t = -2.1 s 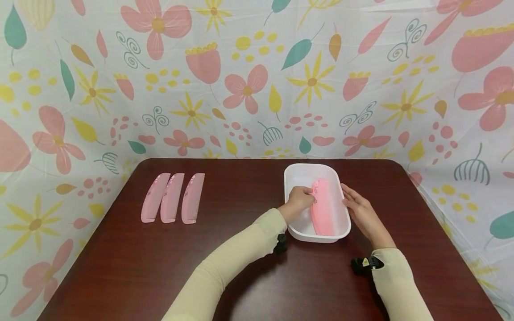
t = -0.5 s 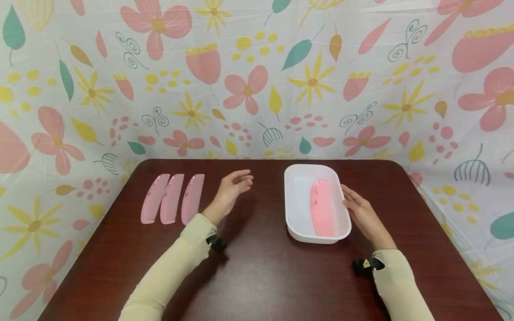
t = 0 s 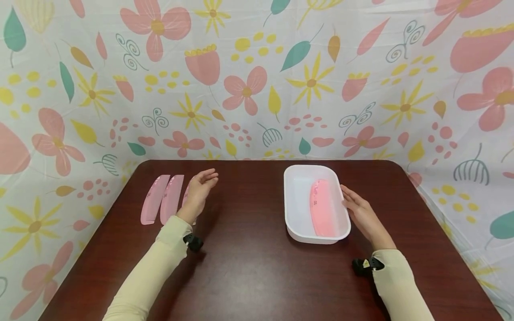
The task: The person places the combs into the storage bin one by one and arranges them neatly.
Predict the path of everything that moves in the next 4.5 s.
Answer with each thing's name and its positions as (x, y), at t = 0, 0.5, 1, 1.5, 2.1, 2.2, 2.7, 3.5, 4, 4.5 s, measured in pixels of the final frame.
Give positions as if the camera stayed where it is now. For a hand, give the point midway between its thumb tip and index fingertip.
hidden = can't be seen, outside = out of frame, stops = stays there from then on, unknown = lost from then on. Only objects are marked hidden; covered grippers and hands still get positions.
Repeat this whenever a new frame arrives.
pink plastic comb: (192, 199) (192, 199) (192, 199) (193, 200) (194, 200) (194, 199) (196, 200) (203, 197) (218, 193) (235, 189)
left hand: (225, 174) (198, 183) (195, 190) (197, 194) (197, 193) (196, 192) (201, 196) (205, 193) (218, 189) (235, 186)

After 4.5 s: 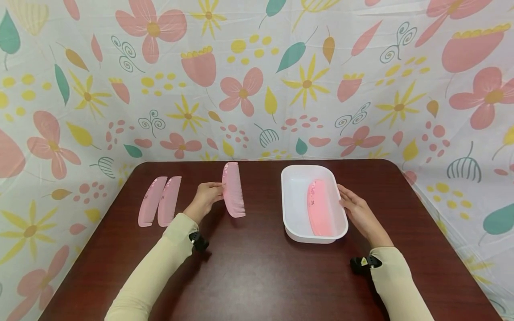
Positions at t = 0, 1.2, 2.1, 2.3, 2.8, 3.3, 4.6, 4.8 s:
pink plastic comb: (233, 190) (278, 192) (286, 198) (288, 199) (290, 202) (299, 209) stops
left hand: (233, 187) (281, 185) (289, 191) (290, 192) (292, 193) (292, 192) (217, 179) (206, 178)

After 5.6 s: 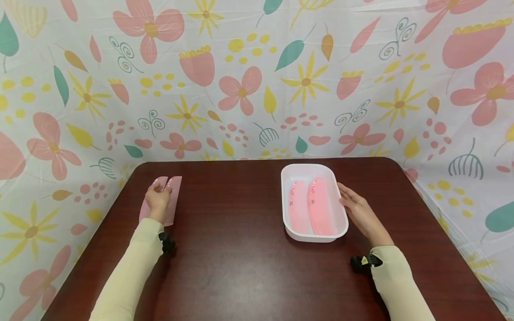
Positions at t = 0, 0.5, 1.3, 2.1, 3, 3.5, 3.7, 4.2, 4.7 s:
pink plastic comb: (170, 201) (170, 201) (174, 200) (178, 199) (185, 199) (192, 195) (197, 194) (214, 189) (231, 186)
left hand: (174, 186) (172, 194) (178, 198) (183, 201) (185, 194) (192, 191) (197, 189) (214, 184) (230, 180)

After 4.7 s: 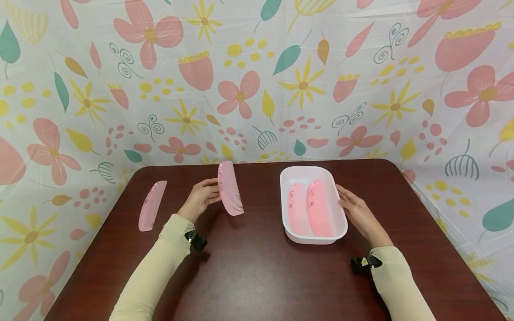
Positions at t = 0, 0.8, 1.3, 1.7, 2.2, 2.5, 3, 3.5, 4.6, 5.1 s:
pink plastic comb: (230, 189) (259, 186) (274, 192) (281, 197) (284, 199) (286, 200) (288, 201) (295, 208) stops
left hand: (229, 183) (259, 179) (276, 184) (283, 187) (285, 189) (287, 191) (290, 194) (289, 194) (232, 176) (202, 174)

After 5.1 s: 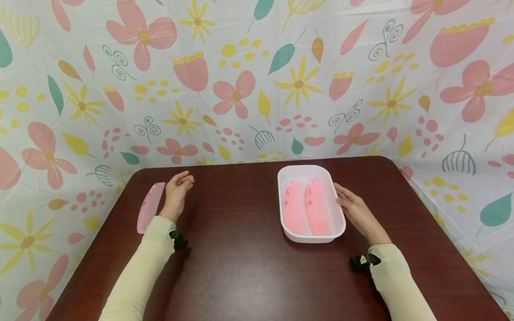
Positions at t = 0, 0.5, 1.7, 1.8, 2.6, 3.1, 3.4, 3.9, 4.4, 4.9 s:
pink plastic comb: (149, 208) (149, 208) (149, 208) (149, 208) (153, 208) (157, 208) (159, 208) (159, 208) (161, 208) (164, 206)
left hand: (199, 174) (170, 180) (145, 200) (145, 201) (156, 204) (158, 203) (158, 204) (162, 206) stops

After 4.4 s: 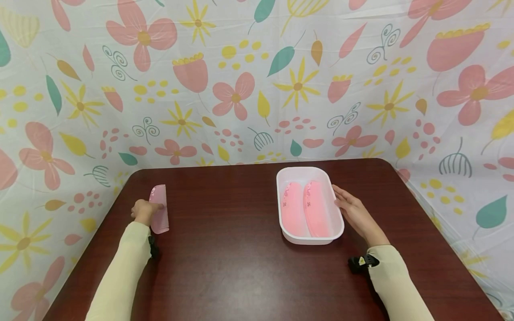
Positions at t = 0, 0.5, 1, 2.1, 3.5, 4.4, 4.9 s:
pink plastic comb: (159, 209) (162, 207) (168, 205) (202, 194) (261, 191) (279, 201) (284, 203)
left hand: (162, 207) (163, 207) (167, 204) (202, 189) (261, 185) (281, 191) (286, 194)

